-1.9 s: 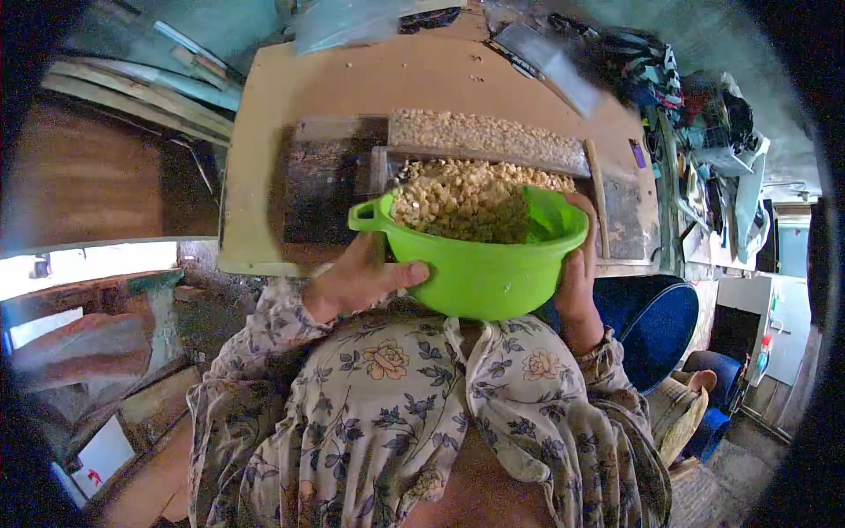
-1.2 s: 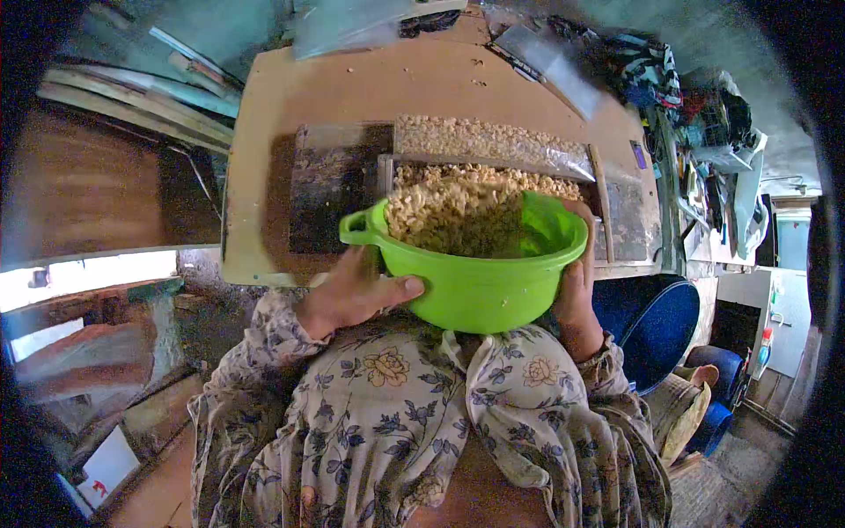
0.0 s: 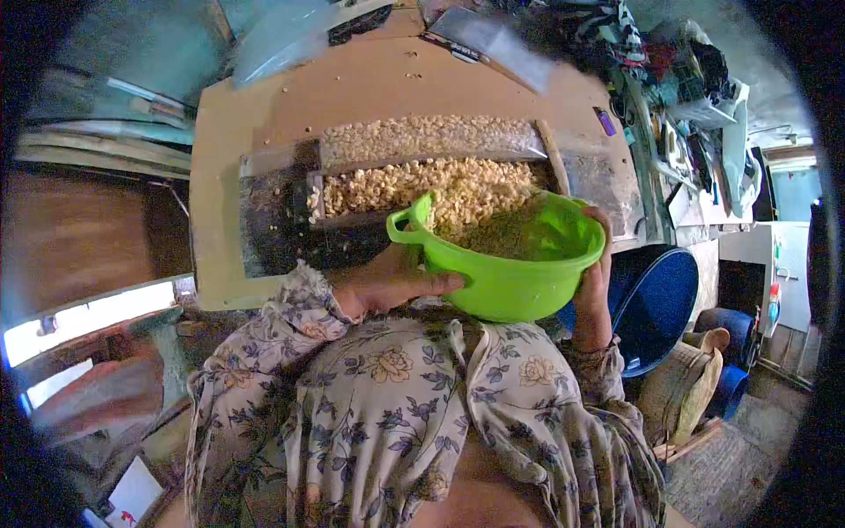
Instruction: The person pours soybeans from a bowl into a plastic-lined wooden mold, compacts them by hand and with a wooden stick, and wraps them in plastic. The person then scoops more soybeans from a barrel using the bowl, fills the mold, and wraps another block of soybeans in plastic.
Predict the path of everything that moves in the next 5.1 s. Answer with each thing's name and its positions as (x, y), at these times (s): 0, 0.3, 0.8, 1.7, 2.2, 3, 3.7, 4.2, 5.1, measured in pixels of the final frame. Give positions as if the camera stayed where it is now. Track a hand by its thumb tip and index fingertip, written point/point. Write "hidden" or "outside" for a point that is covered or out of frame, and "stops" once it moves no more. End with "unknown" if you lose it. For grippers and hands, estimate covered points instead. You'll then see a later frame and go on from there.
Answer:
green plastic bowl: (508, 255) (518, 217) (276, 114) (357, 156) (388, 122) (362, 45) (381, 60) stops
handful of soybeans: hidden hidden hidden hidden (382, 128) (394, 25) (381, 106) hidden hidden
left hand: (455, 285)/(462, 249) (392, 187)/(433, 202) (210, 185)/(223, 159) (304, 211)/(292, 169) (343, 147)/(341, 131) (326, 56)/(337, 64) (353, 189)/(353, 166) (346, 224)/(347, 216) (351, 228)/(344, 220)
right hand: (594, 257)/(589, 205) (593, 269)/(624, 202) (483, 128)/(479, 101) (374, 147)/(377, 139) (385, 93)/(355, 112) (405, 3)/(382, 3) (375, 73)/(356, 88) (345, 174)/(341, 165) (348, 181)/(343, 177)

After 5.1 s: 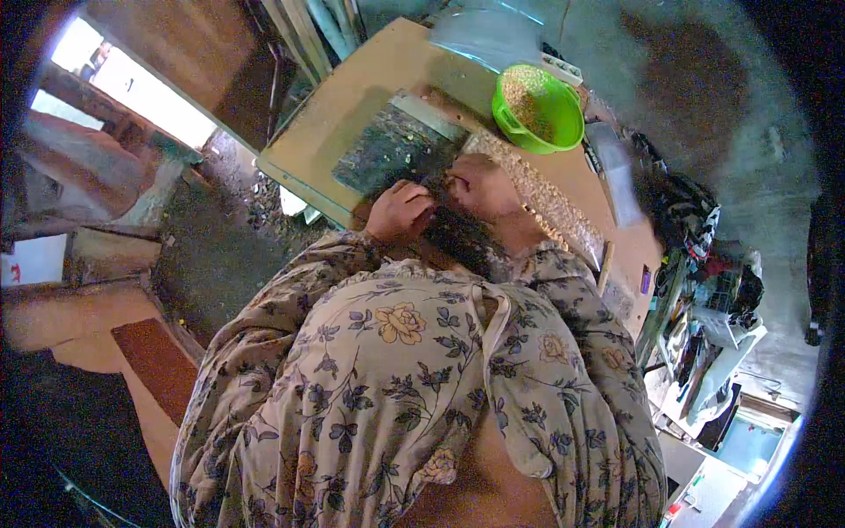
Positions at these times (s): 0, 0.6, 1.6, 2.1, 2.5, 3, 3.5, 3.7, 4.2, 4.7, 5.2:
right hand: (457, 178)/(455, 172) (461, 168)/(459, 160) (465, 193)/(468, 180) (525, 228)/(527, 220) (492, 180)/(485, 171) (541, 225)/(537, 218) (484, 213)/(483, 195) (513, 222)/(517, 214) (538, 249)/(542, 235) (564, 252)/(569, 237) (537, 252)/(539, 238)

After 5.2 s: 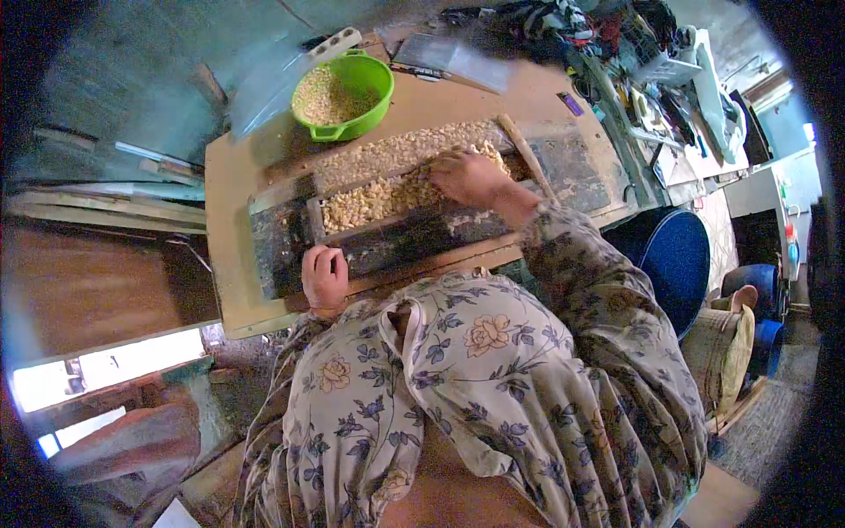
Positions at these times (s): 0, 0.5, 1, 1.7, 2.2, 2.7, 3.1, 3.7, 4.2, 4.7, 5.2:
left hand: (338, 252)/(334, 252) (339, 252)/(335, 252) (338, 253)/(334, 251) (339, 254)/(336, 250) (337, 253)/(335, 252) (337, 253)/(335, 251) (338, 254)/(335, 251) (339, 252)/(336, 250) (338, 253)/(335, 251) (338, 253)/(335, 251) (301, 268)/(295, 262)
right hand: (444, 193)/(435, 181) (421, 181)/(413, 174) (484, 168)/(479, 161) (508, 144)/(493, 132) (497, 173)/(483, 168) (516, 139)/(514, 133) (534, 163)/(536, 152) (517, 152)/(511, 140) (505, 183)/(491, 177) (514, 179)/(508, 169) (447, 150)/(445, 133)

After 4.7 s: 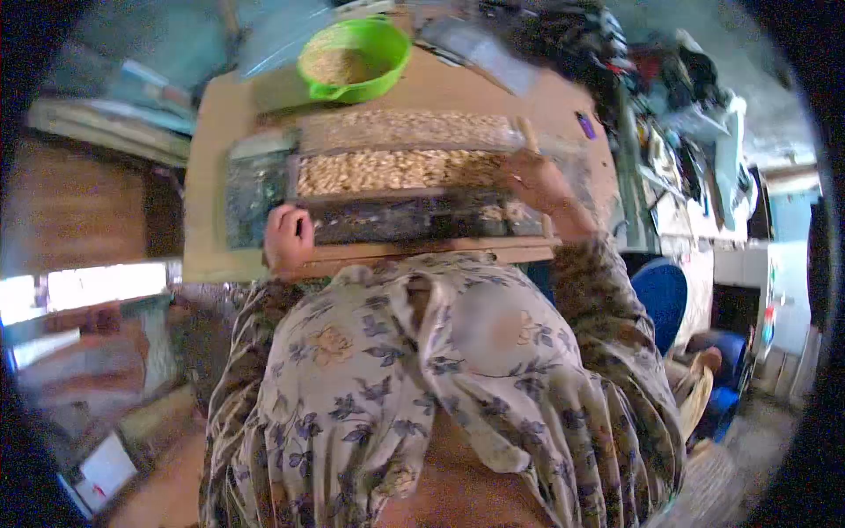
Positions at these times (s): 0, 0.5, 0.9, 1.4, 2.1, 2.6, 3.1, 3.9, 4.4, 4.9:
left hand: (305, 216)/(302, 213) (264, 224)/(259, 216) (249, 175)/(256, 162) (258, 174)/(266, 173) (266, 178)/(268, 177) (268, 172)/(270, 171) (257, 182)/(264, 178) (515, 166)/(521, 160) (243, 180)/(244, 169) (298, 191)/(302, 185)
right hand: (509, 182)/(505, 171) (445, 134)/(447, 116) (282, 180)/(290, 173) (287, 188)/(293, 181) (283, 222)/(287, 216) (276, 223)/(280, 216) (342, 147)/(341, 141) (527, 165)/(533, 163) (436, 125)/(434, 111) (334, 215)/(339, 210)

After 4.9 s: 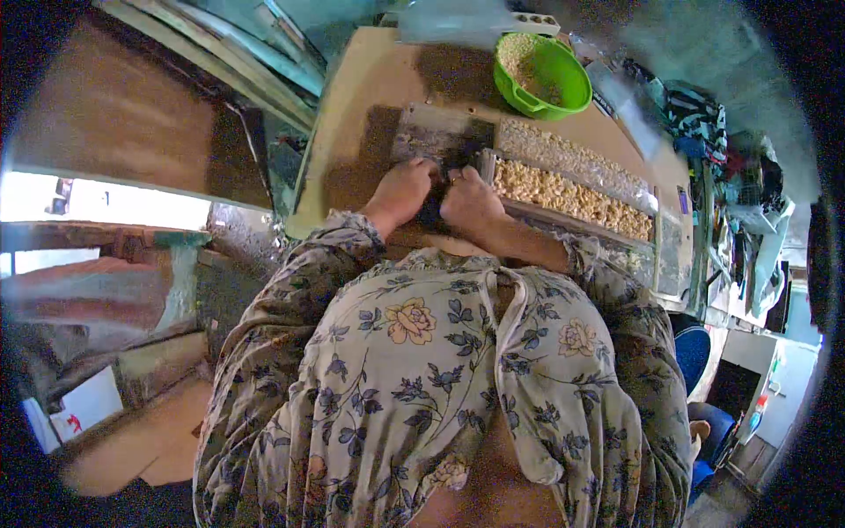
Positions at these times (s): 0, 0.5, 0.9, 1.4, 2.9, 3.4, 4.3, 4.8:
green plastic bowl: (541, 77) (541, 77) (541, 77) (541, 77) (541, 77) (541, 77) (541, 77) (559, 86)
left hand: (425, 176)/(429, 171) (420, 182)/(426, 177) (558, 165)/(560, 161) (617, 239)/(620, 230) (486, 232)/(507, 197) (484, 238)/(507, 207) (477, 227)/(497, 193) (473, 225)/(489, 190)
right hand: (458, 213)/(463, 209) (448, 207)/(452, 204) (667, 211)/(665, 206) (636, 234)/(632, 223) (492, 118)/(491, 116) (460, 113)/(459, 110) (657, 233)/(657, 233) (600, 116)/(597, 99)

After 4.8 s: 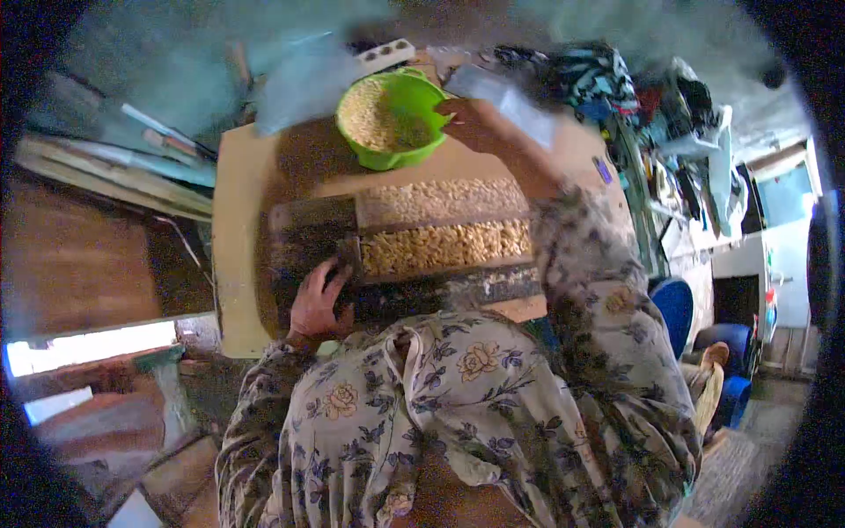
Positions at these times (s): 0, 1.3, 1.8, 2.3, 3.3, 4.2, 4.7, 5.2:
wooden stick: (598, 241) (598, 241) (598, 241) (598, 241) (598, 241) (599, 254) (578, 273) (561, 276)
left hand: (346, 303)/(345, 266) (362, 305)/(355, 267) (385, 295)/(389, 291) (383, 294)/(384, 291) (378, 294)/(379, 292) (371, 289)/(372, 287) (369, 290)/(371, 288) (369, 300)/(368, 290)
right hand: (445, 130)/(437, 113) (560, 221)/(557, 215) (564, 232)/(566, 233) (567, 222)/(564, 218) (548, 238)/(540, 233) (583, 274)/(581, 283) (568, 300)/(566, 298) (559, 303)/(555, 298)

